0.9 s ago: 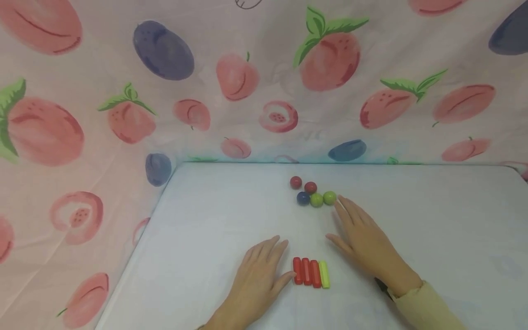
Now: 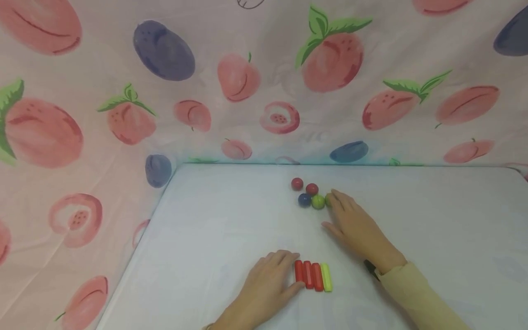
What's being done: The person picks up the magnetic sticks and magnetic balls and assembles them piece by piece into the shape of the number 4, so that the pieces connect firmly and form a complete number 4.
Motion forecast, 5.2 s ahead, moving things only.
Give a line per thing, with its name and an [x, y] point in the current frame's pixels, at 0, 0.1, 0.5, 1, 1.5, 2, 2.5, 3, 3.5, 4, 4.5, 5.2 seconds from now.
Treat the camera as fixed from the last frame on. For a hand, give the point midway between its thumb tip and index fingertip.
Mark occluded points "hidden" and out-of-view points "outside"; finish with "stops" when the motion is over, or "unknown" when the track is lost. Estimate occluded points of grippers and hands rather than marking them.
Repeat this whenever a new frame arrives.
red magnetic stick: [299, 273] [299, 273] [299, 273] [299, 274] [295, 276] [293, 277] [287, 270] [286, 267] [284, 261] [284, 253] [286, 249] [291, 244]
green magnetic ball: [328, 200] [328, 200] [328, 200] [329, 200] [330, 200] [330, 204] [333, 205] [334, 207] [336, 209] [338, 212] [338, 216] [336, 221]
left hand: [303, 271] [303, 272] [303, 276] [303, 276] [298, 279] [297, 278] [293, 273] [291, 270] [289, 263] [289, 254] [289, 250] [293, 245]
right hand: [327, 211] [326, 210] [327, 208] [330, 205] [331, 204] [331, 208] [331, 209] [333, 208] [335, 211] [337, 214] [336, 217] [332, 224]

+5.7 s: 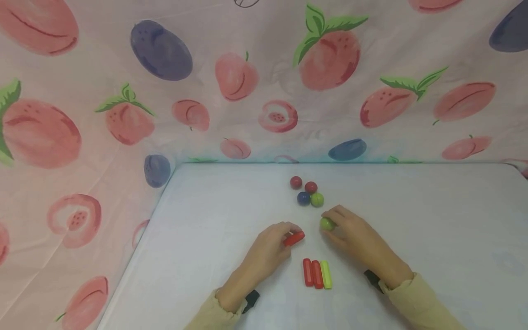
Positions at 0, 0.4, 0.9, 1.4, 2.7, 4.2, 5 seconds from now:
red magnetic stick: [295, 238] [296, 237] [300, 237] [302, 237] [307, 235] stops
green magnetic ball: [328, 224] [321, 227] [317, 230] [319, 231] [326, 232] stops
left hand: [296, 240] [298, 238] [301, 238] [302, 237] [304, 234] [315, 202] [323, 200]
right hand: [324, 227] [319, 232] [316, 235] [317, 236] [323, 235] stops

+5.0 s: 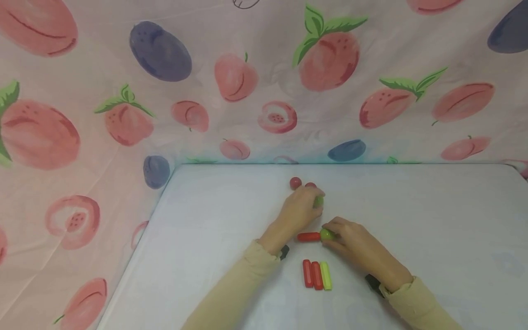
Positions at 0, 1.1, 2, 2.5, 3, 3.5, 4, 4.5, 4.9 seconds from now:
green magnetic ball: [318, 201] [319, 206] [314, 205] [304, 208] [293, 215] [286, 226] [289, 232] stops
left hand: [322, 201] [324, 205] [319, 204] [308, 208] [298, 216] [291, 226] [293, 232] stops

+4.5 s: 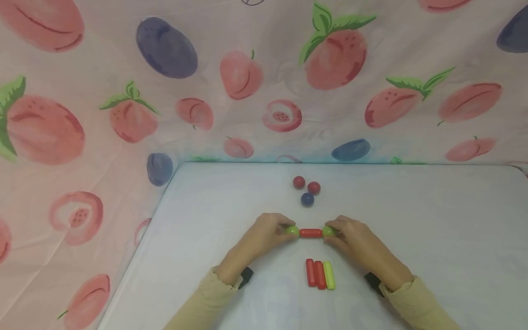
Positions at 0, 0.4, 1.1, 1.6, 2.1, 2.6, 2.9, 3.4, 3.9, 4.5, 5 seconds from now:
yellow-green magnetic stick: [329, 275] [329, 275] [329, 275] [329, 275] [329, 275] [329, 275] [329, 272] [329, 274] [328, 273] [325, 261] [321, 250]
right hand: [325, 236] [325, 235] [322, 240] [324, 249] [324, 264] [324, 277] [323, 278] [324, 279] [324, 277] [321, 263] [316, 253]

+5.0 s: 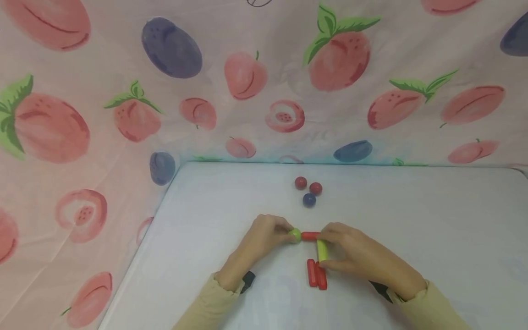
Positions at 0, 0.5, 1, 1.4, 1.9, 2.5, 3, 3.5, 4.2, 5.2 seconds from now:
yellow-green magnetic stick: [323, 250] [314, 236] [309, 227] [305, 222] [302, 219] [299, 219] stops
right hand: [318, 253] [312, 240] [306, 230] [303, 224] [300, 221] [297, 222] [297, 222] [296, 222] [296, 221] [301, 223]

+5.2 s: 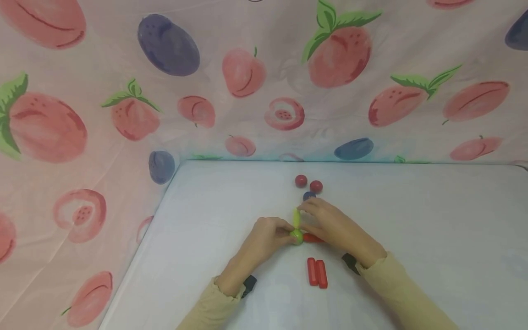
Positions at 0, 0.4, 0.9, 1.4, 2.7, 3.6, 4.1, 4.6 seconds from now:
red magnetic stick: [322, 274] [322, 274] [322, 274] [322, 274] [322, 274] [329, 250] [331, 232] [334, 223]
right hand: [301, 222] [307, 227] [314, 239] [317, 251] [320, 277] [329, 253] [330, 238] [333, 226]

